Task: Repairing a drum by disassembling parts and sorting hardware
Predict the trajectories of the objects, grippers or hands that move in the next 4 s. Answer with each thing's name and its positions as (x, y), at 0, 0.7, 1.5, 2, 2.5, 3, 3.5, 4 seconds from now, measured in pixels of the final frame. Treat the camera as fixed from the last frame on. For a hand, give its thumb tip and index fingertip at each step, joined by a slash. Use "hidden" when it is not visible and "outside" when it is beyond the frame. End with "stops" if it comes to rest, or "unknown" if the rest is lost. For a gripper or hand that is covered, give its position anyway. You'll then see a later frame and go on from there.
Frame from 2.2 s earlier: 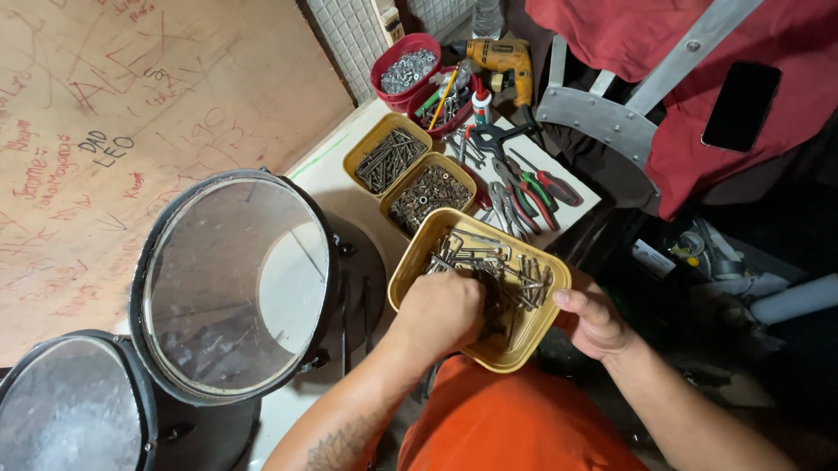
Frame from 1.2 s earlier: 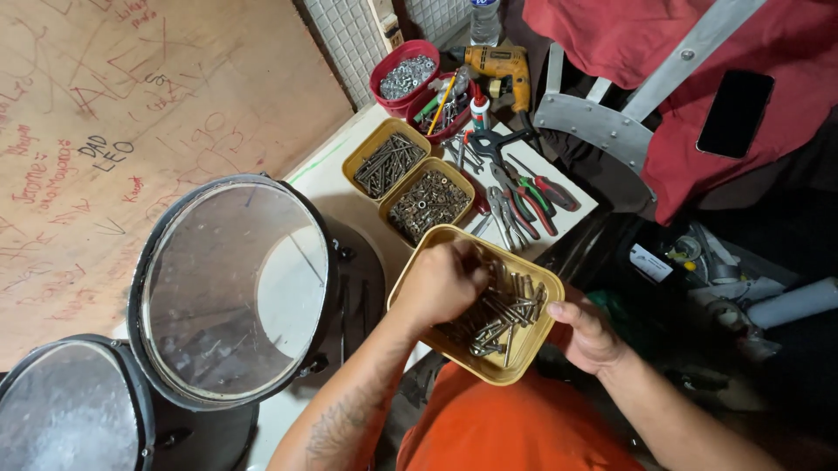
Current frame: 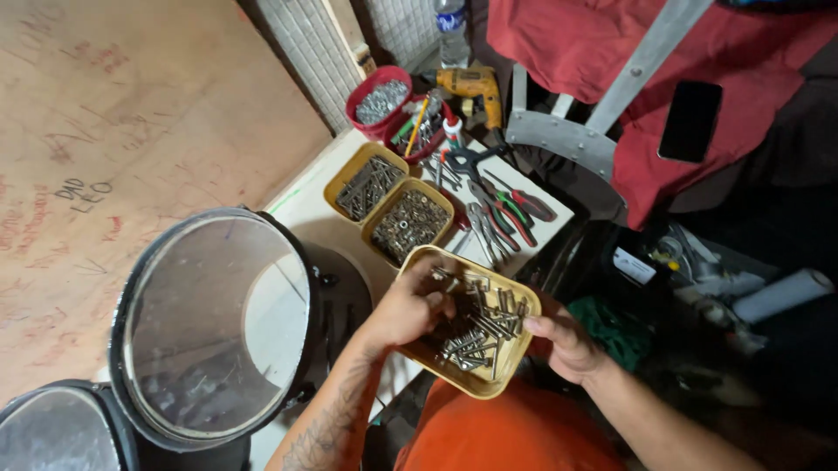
yellow plastic tray of long bolts: (465, 321) (465, 322) (483, 297) (490, 295) (492, 295) (487, 305) (497, 297) (500, 299)
small bunch of long steel bolts: hidden hidden (257, 297) (256, 316) (253, 324) (250, 332) stops
left hand: (438, 299)/(455, 271) (454, 292)/(446, 300) (264, 304)/(272, 302) (254, 326)/(253, 309) (286, 340)/(296, 294) (454, 310)/(444, 324) (460, 297)/(453, 303) (465, 322)/(462, 314)
right hand: (527, 320)/(506, 290) (527, 321)/(499, 292) (560, 308)/(531, 270) (566, 308)/(538, 263) (570, 309)/(540, 267) (558, 316)/(535, 267) (566, 310)/(543, 271) (569, 309)/(542, 272)

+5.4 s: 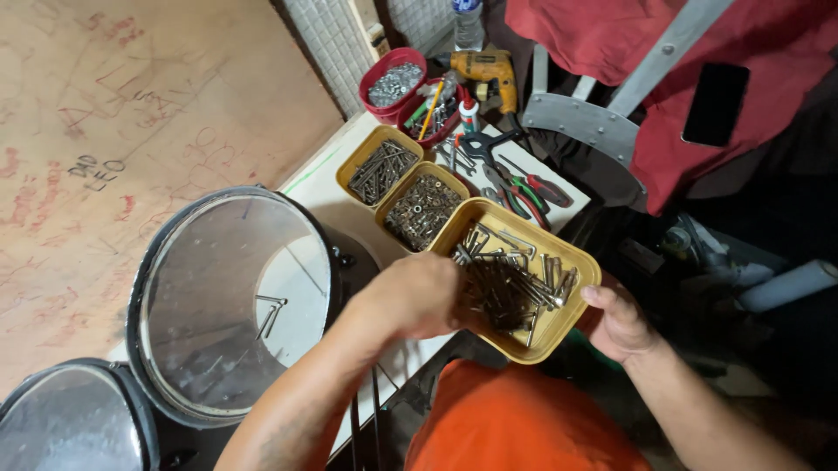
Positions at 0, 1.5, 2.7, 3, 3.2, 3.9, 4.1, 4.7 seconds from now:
yellow plastic tray of long bolts: (512, 280) (475, 284) (476, 280) (478, 280) (478, 279) (473, 280) (470, 284) (474, 290)
small bunch of long steel bolts: (270, 314) (270, 314) (292, 342) stops
long steel bolt: hidden (250, 334) (152, 315) stops
left hand: (459, 323)/(447, 302) (243, 342)/(234, 313) (288, 363)/(288, 351) (277, 359)/(277, 354) (274, 372)/(289, 357) (269, 374)/(277, 340) (218, 356)/(194, 332) (438, 269)/(438, 270)
right hand: (584, 290)/(559, 256) (536, 319)/(511, 273) (536, 313)/(509, 269) (538, 312)/(512, 269) (538, 311)/(512, 268) (532, 313)/(507, 270) (531, 317)/(507, 274) (534, 327)/(513, 286)

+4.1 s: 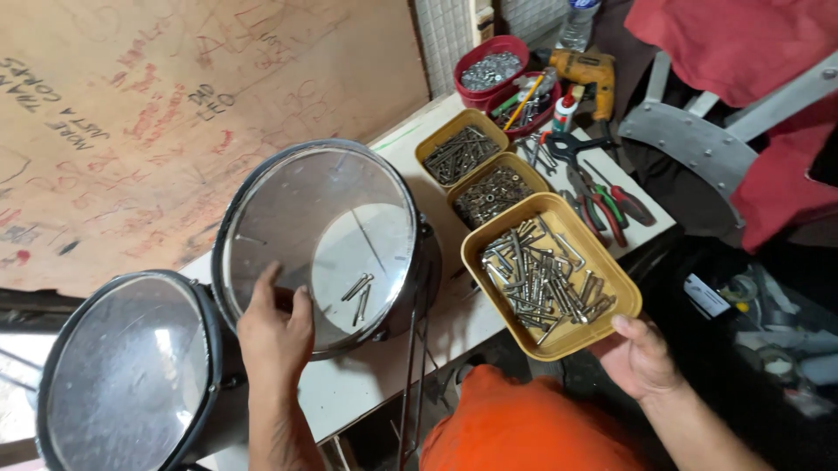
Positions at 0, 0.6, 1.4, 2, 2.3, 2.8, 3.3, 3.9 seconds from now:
yellow plastic tray of long bolts: (550, 276) (550, 283) (554, 284) (548, 282) (548, 285) (561, 286) (562, 291) (579, 289)
left hand: (300, 291)/(279, 264) (516, 256)/(515, 257) (355, 257)/(343, 246) (471, 264)/(473, 271) (524, 261)/(521, 277) (510, 266)/(517, 282) (513, 266)/(516, 281) (535, 264)/(526, 262)
right hand: (614, 320)/(589, 274) (612, 332)/(591, 288) (618, 331)/(596, 286) (611, 326)/(587, 281) (613, 333)/(589, 296) (622, 332)/(598, 288) (620, 334)/(601, 292) (636, 334)/(615, 289)

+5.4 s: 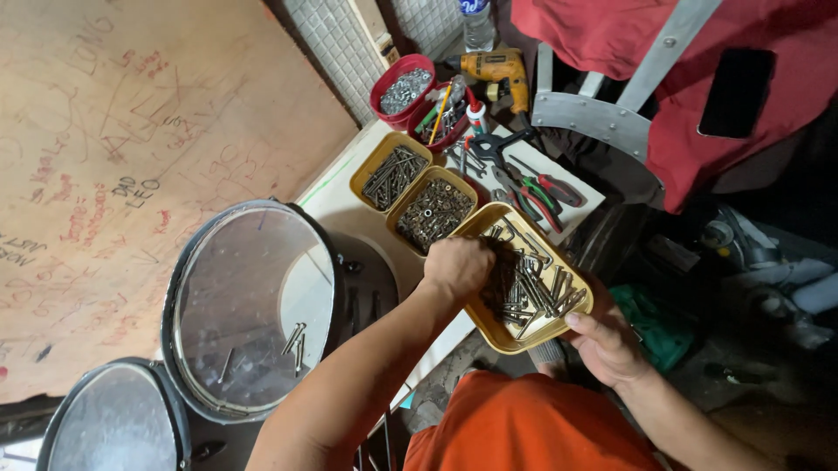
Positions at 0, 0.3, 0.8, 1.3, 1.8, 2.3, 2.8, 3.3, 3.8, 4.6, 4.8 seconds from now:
yellow plastic tray of long bolts: (516, 277) (527, 277) (538, 276) (529, 281) (529, 282) (517, 284) (520, 283) (532, 275) (534, 259) (499, 328) (505, 315)
left hand: (485, 257)/(465, 281) (497, 259)/(473, 278) (486, 238)/(489, 246) (496, 231)/(479, 245) (482, 270)/(478, 280) (481, 276)/(481, 284) (480, 277)/(480, 286) (397, 259)/(401, 243) (493, 307)/(476, 321) (441, 280)/(449, 284) (455, 255)/(449, 229)
right hand: (570, 319)/(558, 269) (579, 317)/(567, 274) (593, 314)/(578, 268) (584, 315)/(573, 271) (582, 313)/(572, 270) (572, 315)/(565, 268) (570, 317)/(564, 271) (592, 317)/(568, 274) (581, 318)/(562, 280) (579, 335)/(536, 307) (572, 342)/(545, 289)

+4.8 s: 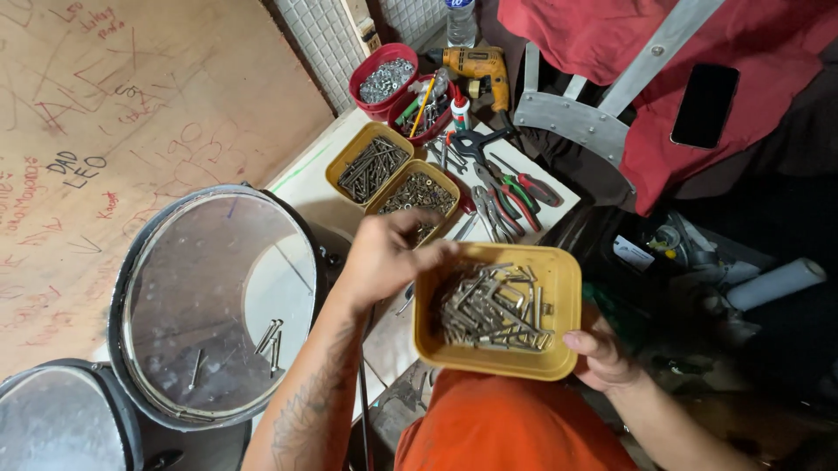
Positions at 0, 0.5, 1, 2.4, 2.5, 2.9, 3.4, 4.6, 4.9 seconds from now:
yellow plastic tray of long bolts: (498, 310) (513, 296) (508, 287) (500, 278) (503, 284) (499, 287) (505, 286) (519, 311) (521, 305)
left hand: (454, 247)/(445, 221) (437, 317)/(434, 293) (475, 286)/(489, 235) (444, 306)/(430, 322) (442, 304)/(421, 323) (438, 290)/(432, 312) (438, 291)/(413, 319) (464, 316)/(459, 329) (457, 312)/(456, 324)
right hand: (565, 337)/(536, 284) (569, 340)/(544, 282) (559, 327)/(529, 292) (565, 322)/(544, 287) (553, 332)/(534, 300) (536, 352)/(526, 332) (552, 334)/(550, 287) (534, 262)/(538, 258) (582, 289)/(575, 291)

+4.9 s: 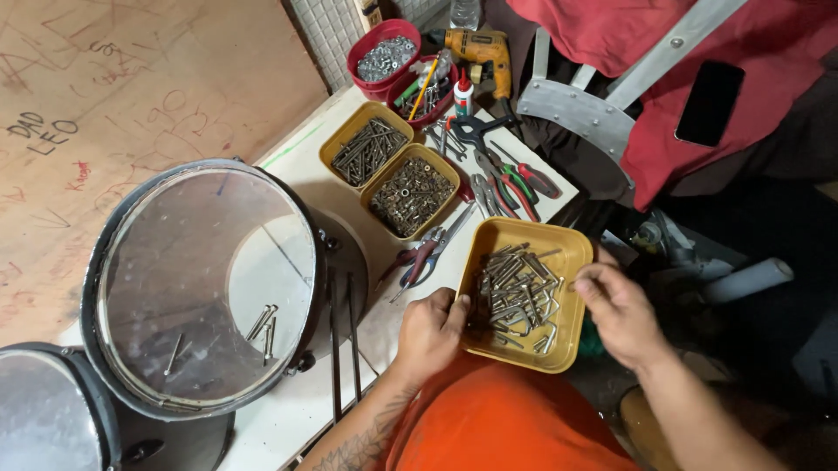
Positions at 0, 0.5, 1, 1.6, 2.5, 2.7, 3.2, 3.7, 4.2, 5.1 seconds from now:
yellow plastic tray of long bolts: (525, 294) (497, 303) (470, 326) (514, 290) (528, 289) (522, 282) (542, 269) (537, 269) (540, 286) (569, 319)
left hand: (460, 300)/(457, 312) (444, 315)/(440, 327) (420, 334)/(412, 359) (378, 299)/(387, 283) (218, 257)/(222, 240) (296, 289)/(302, 267) (461, 347)/(456, 314) (477, 339)/(482, 312) (470, 338)/(468, 308) (491, 352)/(498, 329)
right hand: (584, 280)/(577, 282) (391, 289)/(397, 285) (309, 249)/(302, 224) (555, 296)/(536, 270) (571, 298)/(557, 254) (569, 301)/(566, 247) (582, 316)/(598, 257) (586, 336)/(605, 280) (577, 302)/(566, 294) (547, 304)/(544, 299)

